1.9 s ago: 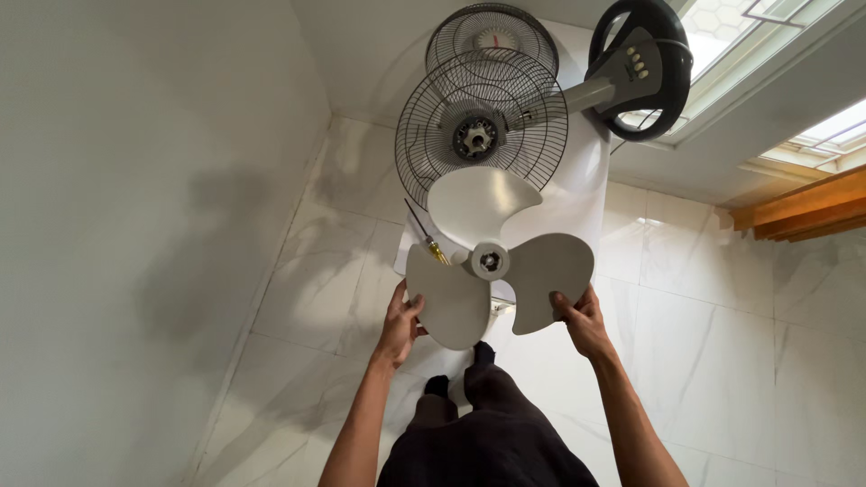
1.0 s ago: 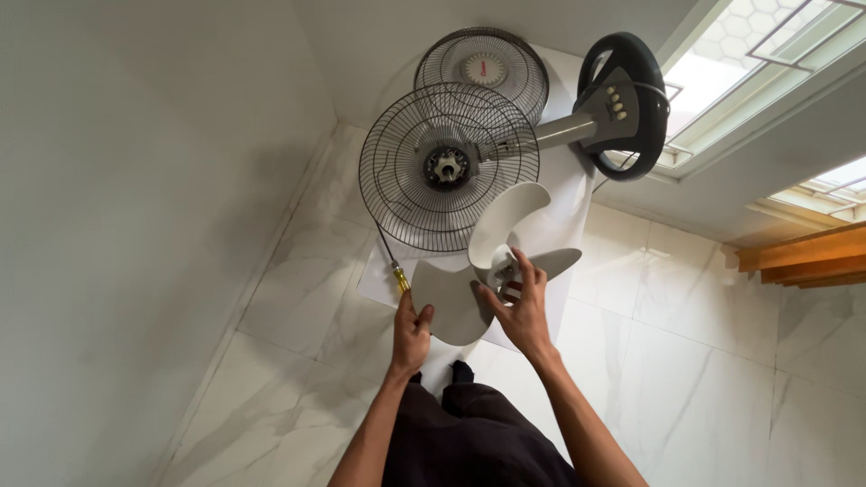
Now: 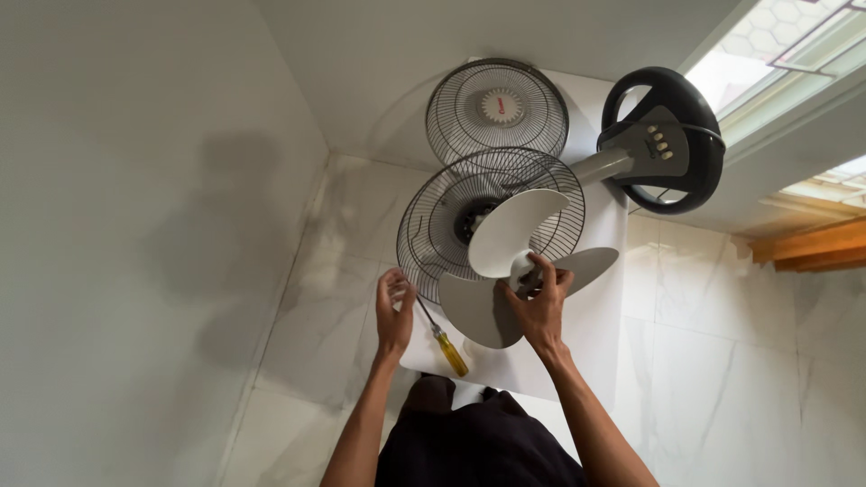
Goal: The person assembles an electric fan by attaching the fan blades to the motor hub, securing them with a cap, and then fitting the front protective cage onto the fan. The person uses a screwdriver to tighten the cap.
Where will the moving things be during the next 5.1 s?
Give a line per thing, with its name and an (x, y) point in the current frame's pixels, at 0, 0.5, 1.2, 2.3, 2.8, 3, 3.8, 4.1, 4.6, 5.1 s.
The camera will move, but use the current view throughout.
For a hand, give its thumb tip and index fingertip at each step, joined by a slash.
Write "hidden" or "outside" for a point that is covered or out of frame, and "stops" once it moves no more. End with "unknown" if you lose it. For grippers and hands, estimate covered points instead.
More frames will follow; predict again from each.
white three-blade fan propeller: (524, 273) (529, 280) (529, 303) (537, 351) (517, 363) (521, 365) (548, 362) (558, 357) stops
left hand: (413, 284)/(401, 270) (462, 306)/(464, 288) (463, 328)/(467, 316) (442, 392)/(471, 363) (450, 403)/(454, 387) (453, 417)/(467, 404) (463, 396)/(474, 369) (529, 423)/(516, 376) (504, 383)/(508, 367) (514, 400)/(525, 386)
right hand: (502, 287)/(532, 253) (505, 286)/(544, 260) (630, 300)/(630, 287) (608, 349)/(613, 345) (600, 381)/(599, 387) (607, 382)/(607, 391) (630, 363)/(634, 375) (626, 359)/(624, 367) (626, 369)/(643, 358) (593, 353)/(592, 328)

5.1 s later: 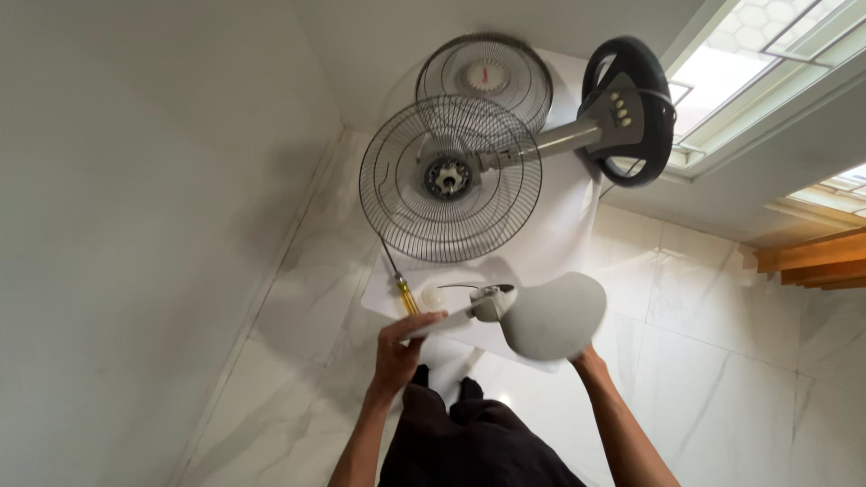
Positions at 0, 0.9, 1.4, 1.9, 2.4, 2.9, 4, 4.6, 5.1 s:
white three-blade fan propeller: (492, 303) (469, 277) (466, 260) (477, 247) (492, 248) (498, 240) (431, 289) (436, 288) (444, 298)
left hand: (432, 328)/(441, 315) (390, 291)/(399, 274) (400, 274)/(402, 268) (411, 269)/(412, 257) (422, 265)/(425, 258) (428, 273)/(423, 251) (375, 303)/(379, 288) (354, 332)/(374, 308) (367, 335)/(367, 306)
right hand: (537, 315)/(538, 291) (530, 295)/(527, 282) (520, 270)/(522, 256) (537, 250)/(538, 240) (554, 248)/(552, 243) (559, 256)/(554, 253) (487, 300)/(489, 292) (481, 328)/(485, 333) (499, 330)/(501, 336)

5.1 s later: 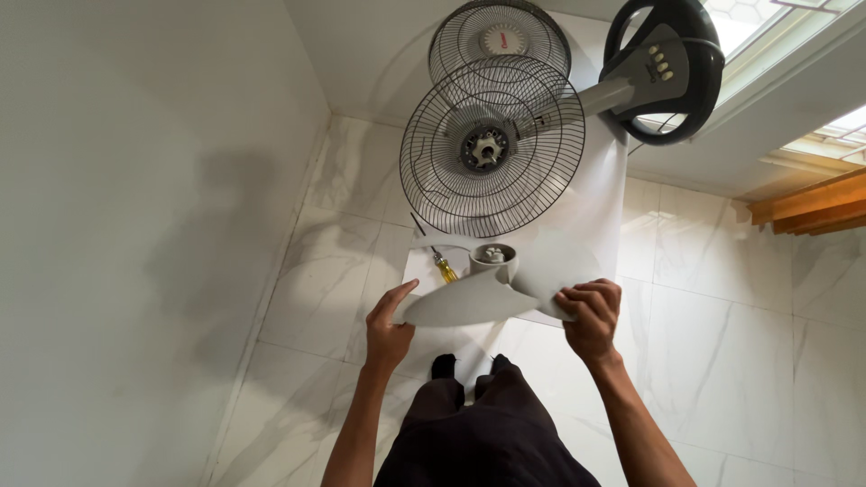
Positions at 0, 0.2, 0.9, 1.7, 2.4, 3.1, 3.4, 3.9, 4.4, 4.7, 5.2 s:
white three-blade fan propeller: (494, 266) (501, 279) (500, 282) (511, 225) (520, 194) (507, 178) (508, 177) (506, 178) (493, 176) stops
left hand: (414, 312)/(414, 282) (424, 296)/(399, 267) (414, 283)/(417, 271) (435, 240)/(433, 233) (448, 217)/(444, 213) (439, 193)/(435, 192) (440, 189)/(437, 183) (437, 191)/(436, 186) (423, 196)/(424, 194) (424, 197)/(424, 194) (423, 188)/(423, 184)
right hand: (555, 294)/(558, 300) (574, 290)/(577, 298) (568, 288)/(577, 294) (566, 217)/(582, 209) (573, 177)/(589, 166) (557, 170)/(572, 169) (557, 172)/(572, 171) (553, 171)/(569, 169) (500, 210)/(493, 161) (499, 200)/(488, 159) (501, 196)/(489, 158)

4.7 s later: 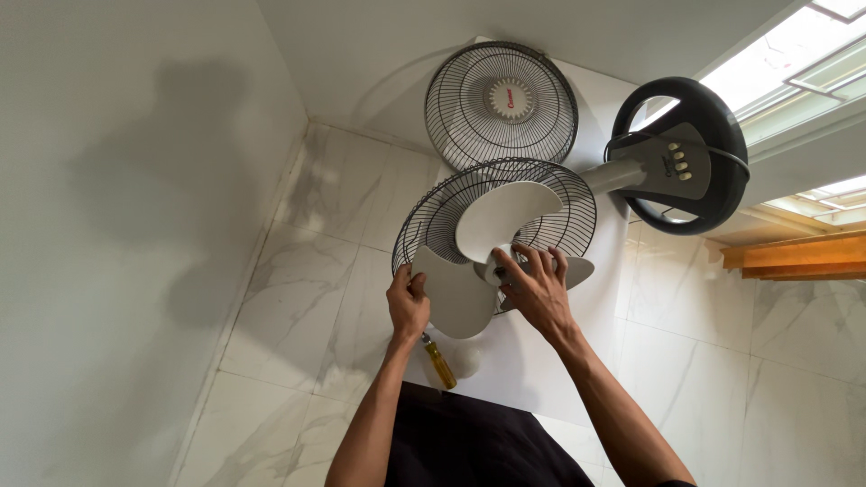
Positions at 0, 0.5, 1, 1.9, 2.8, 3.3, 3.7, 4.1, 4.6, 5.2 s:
left hand: (420, 276)/(421, 272) (420, 270)/(421, 264) (426, 273)/(420, 263) (402, 287)/(394, 258) (398, 283)/(394, 258) (396, 287)/(395, 257) (400, 282)/(399, 260) (401, 282)/(399, 259) (401, 281)/(398, 258) (396, 274)/(402, 258)
right hand: (503, 290)/(497, 251) (506, 287)/(499, 251) (504, 285)/(499, 250) (500, 279)/(495, 246) (506, 287)/(487, 259) (504, 285)/(474, 268) (495, 278)/(485, 256) (480, 274)/(504, 248) (478, 270)/(505, 245) (493, 279)/(487, 253)

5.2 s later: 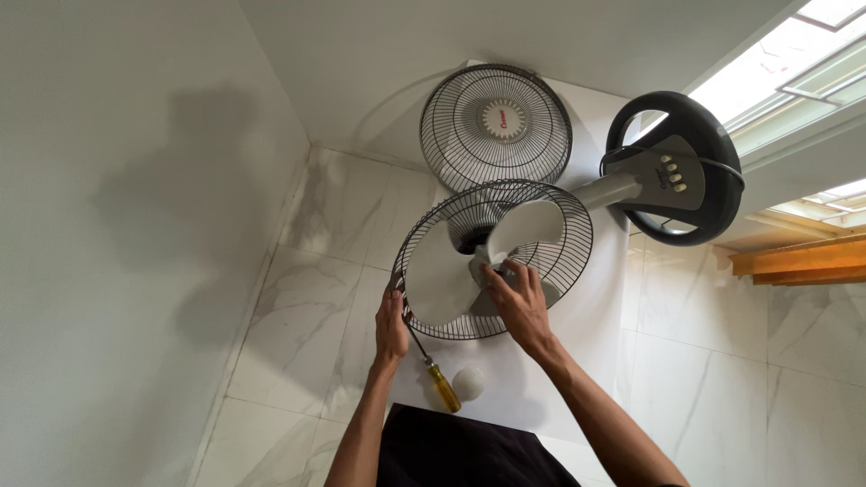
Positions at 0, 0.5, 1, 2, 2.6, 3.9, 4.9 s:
right hand: (492, 292)/(484, 267) (500, 296)/(468, 283) (507, 286)/(478, 286) (479, 285)/(497, 257) (498, 261)/(509, 273) (484, 290)/(488, 263) (497, 291)/(480, 287)

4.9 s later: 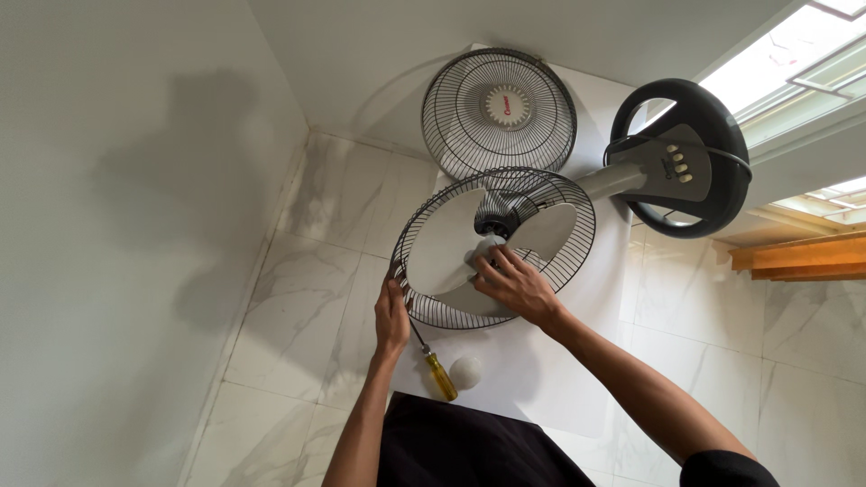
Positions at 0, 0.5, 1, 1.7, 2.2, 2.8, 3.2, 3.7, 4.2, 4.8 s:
right hand: (497, 283)/(481, 278) (492, 290)/(477, 263) (479, 277)/(495, 247) (480, 263)/(504, 256) (481, 281)/(492, 251) (500, 296)/(475, 273) (500, 288)/(474, 278) (501, 284)/(471, 274) (527, 258)/(510, 241) (533, 284)/(526, 269)

